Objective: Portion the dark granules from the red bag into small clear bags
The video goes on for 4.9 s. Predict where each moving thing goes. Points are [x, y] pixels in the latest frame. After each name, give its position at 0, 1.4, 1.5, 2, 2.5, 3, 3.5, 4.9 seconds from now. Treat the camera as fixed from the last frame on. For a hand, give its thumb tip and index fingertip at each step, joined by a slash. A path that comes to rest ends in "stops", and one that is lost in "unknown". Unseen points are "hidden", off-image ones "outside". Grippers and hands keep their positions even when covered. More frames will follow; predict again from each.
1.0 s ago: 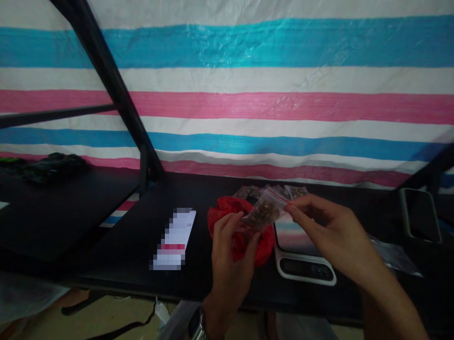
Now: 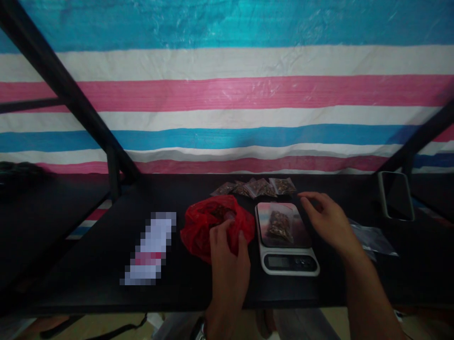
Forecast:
small clear zip bag of granules: [280, 224] [267, 223] [254, 245] [197, 242] [214, 239] [212, 236] [201, 231] [198, 242]
small clear scoop cup: [230, 218] [230, 218] hidden hidden hidden hidden [216, 218] [230, 221]
left hand: [237, 231]/[234, 222] [256, 259]/[249, 243] [259, 255]/[240, 224] [207, 238]/[208, 232] [212, 247]/[218, 235] [212, 240]/[217, 232] [204, 229]/[206, 224] [208, 232]/[205, 228]
right hand: [302, 198]/[296, 197] [273, 215]/[273, 222] [257, 229]/[259, 237] [238, 222]/[222, 218] [230, 221]/[228, 219] [216, 213]/[215, 213] [214, 213]/[214, 215] [233, 223]/[224, 220]

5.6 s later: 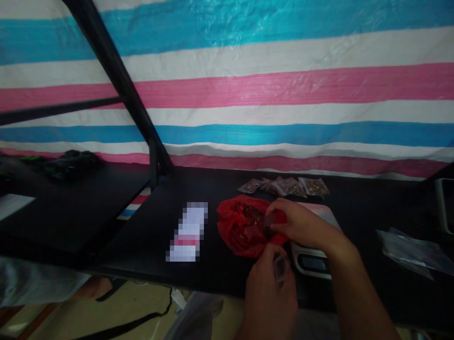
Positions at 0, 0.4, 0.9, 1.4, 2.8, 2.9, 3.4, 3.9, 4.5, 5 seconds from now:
small clear zip bag of granules: [279, 269] [268, 273] [260, 271] [247, 237] [311, 221] [309, 220] [309, 220] [309, 220] [311, 219] [314, 213]
small clear scoop cup: [269, 224] [266, 219] [264, 223] [247, 221] [264, 223] stops
left hand: [283, 268]/[293, 263] [272, 266]/[278, 259] [268, 257]/[271, 253] [259, 227]/[256, 221] [248, 242]/[256, 236] [250, 244]/[258, 235] [268, 241]/[279, 228] [275, 259]/[296, 257] [306, 287]/[330, 306] [298, 273]/[318, 280]
right hand: [275, 224]/[266, 220] [268, 228]/[261, 225] [267, 217]/[266, 219] [258, 228]/[249, 217] [327, 208]/[322, 209] [333, 202]/[327, 202] [361, 194]/[351, 192] [334, 202]/[327, 207] [325, 203]/[319, 208] [322, 201]/[318, 207]

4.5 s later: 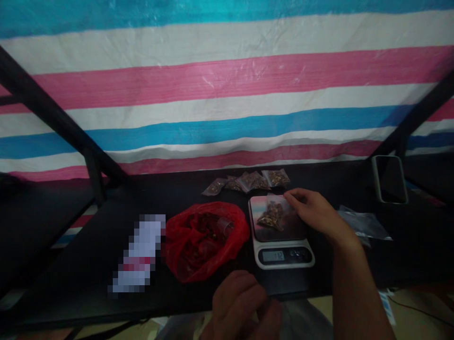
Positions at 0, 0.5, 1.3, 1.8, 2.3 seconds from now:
small clear zip bag of granules: [272, 213] [268, 209] [220, 243] [223, 244] [215, 242]
left hand: [254, 294]/[275, 310] [247, 281]/[261, 286] [209, 237]/[228, 231] [211, 231]/[234, 227] [202, 236]/[211, 226]
right hand: [284, 195]/[281, 200] [274, 196]/[274, 202] [212, 219]/[206, 215] [209, 221]/[204, 220] [206, 224]/[206, 228]

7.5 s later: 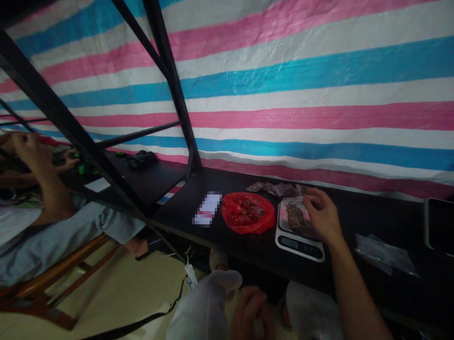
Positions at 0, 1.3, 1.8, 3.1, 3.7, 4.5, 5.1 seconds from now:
small clear zip bag of granules: [297, 215] [284, 209] [280, 208] [277, 209] [279, 209] [281, 187] [270, 193]
left hand: [257, 293]/[264, 284] [280, 195]/[281, 193] [274, 196]/[277, 200] [268, 197]/[270, 199] [266, 197]/[271, 200] [245, 188]/[247, 190] [239, 190]/[240, 190]
right hand: [303, 197]/[305, 191] [290, 191]/[296, 191] [282, 193]/[289, 190] [269, 194]/[280, 188] [277, 192]/[285, 185] [283, 177]/[294, 175] [365, 227]/[369, 227]

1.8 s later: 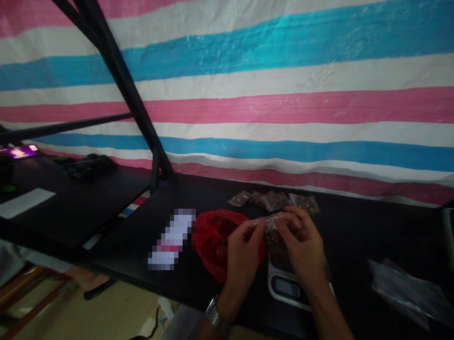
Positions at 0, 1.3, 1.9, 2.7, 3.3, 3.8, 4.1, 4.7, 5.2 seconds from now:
small clear zip bag of granules: [272, 230] [269, 233] [272, 234] [272, 203] [258, 208] stops
small clear zip bag: hidden hidden hidden hidden hidden hidden [404, 300] [365, 262] [283, 247]
left hand: [265, 222]/[269, 226] [256, 224]/[258, 226] [253, 224]/[260, 228] [222, 211]/[226, 212] [214, 214]/[216, 213] [213, 213]/[216, 212] [214, 213]/[216, 212] [221, 217]/[226, 217] [278, 246]/[280, 253]
right hand: [275, 218]/[283, 211] [257, 221]/[271, 209] [268, 218]/[279, 203] [275, 193]/[290, 189] [379, 251]/[381, 247] [387, 268]/[386, 267] [371, 258]/[369, 260] [384, 224]/[364, 230] [314, 204]/[293, 217]

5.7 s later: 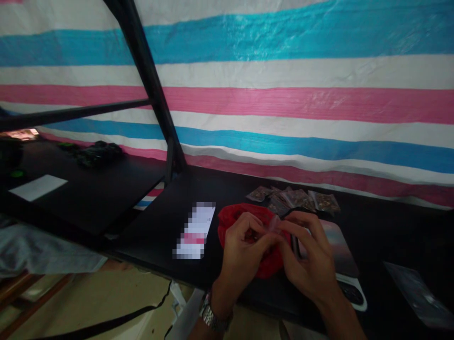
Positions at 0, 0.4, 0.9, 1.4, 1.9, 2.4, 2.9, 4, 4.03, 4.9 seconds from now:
small clear zip bag: [273, 228] [263, 242] [234, 228] [233, 236] [243, 225] [245, 226] [237, 229] [245, 221] [245, 222] [233, 218]
small clear scoop cup: [266, 232] [266, 232] [266, 232] [271, 235] [269, 223] [268, 212] [269, 211] [261, 222] [261, 222] [249, 229]
red plastic bag of granules: [252, 238] [252, 238] [252, 238] [252, 238] [256, 232] [261, 225] [254, 221] [257, 228] [257, 228] [247, 227]
left hand: [277, 230]/[263, 239] [298, 270]/[279, 229] [249, 221]/[244, 222] [233, 238]/[232, 239] [244, 229]/[245, 227] [235, 224]/[241, 232] [229, 222]/[234, 233] [251, 227]/[250, 218] [249, 227]/[249, 218] [236, 221]/[235, 219]
right hand: [281, 231]/[273, 224] [274, 239]/[266, 242] [276, 233]/[268, 227] [272, 234]/[265, 235] [262, 232]/[254, 229] [272, 217]/[266, 212] [272, 213]/[265, 208] [266, 221]/[262, 216] [266, 222]/[262, 216] [255, 229]/[248, 224]

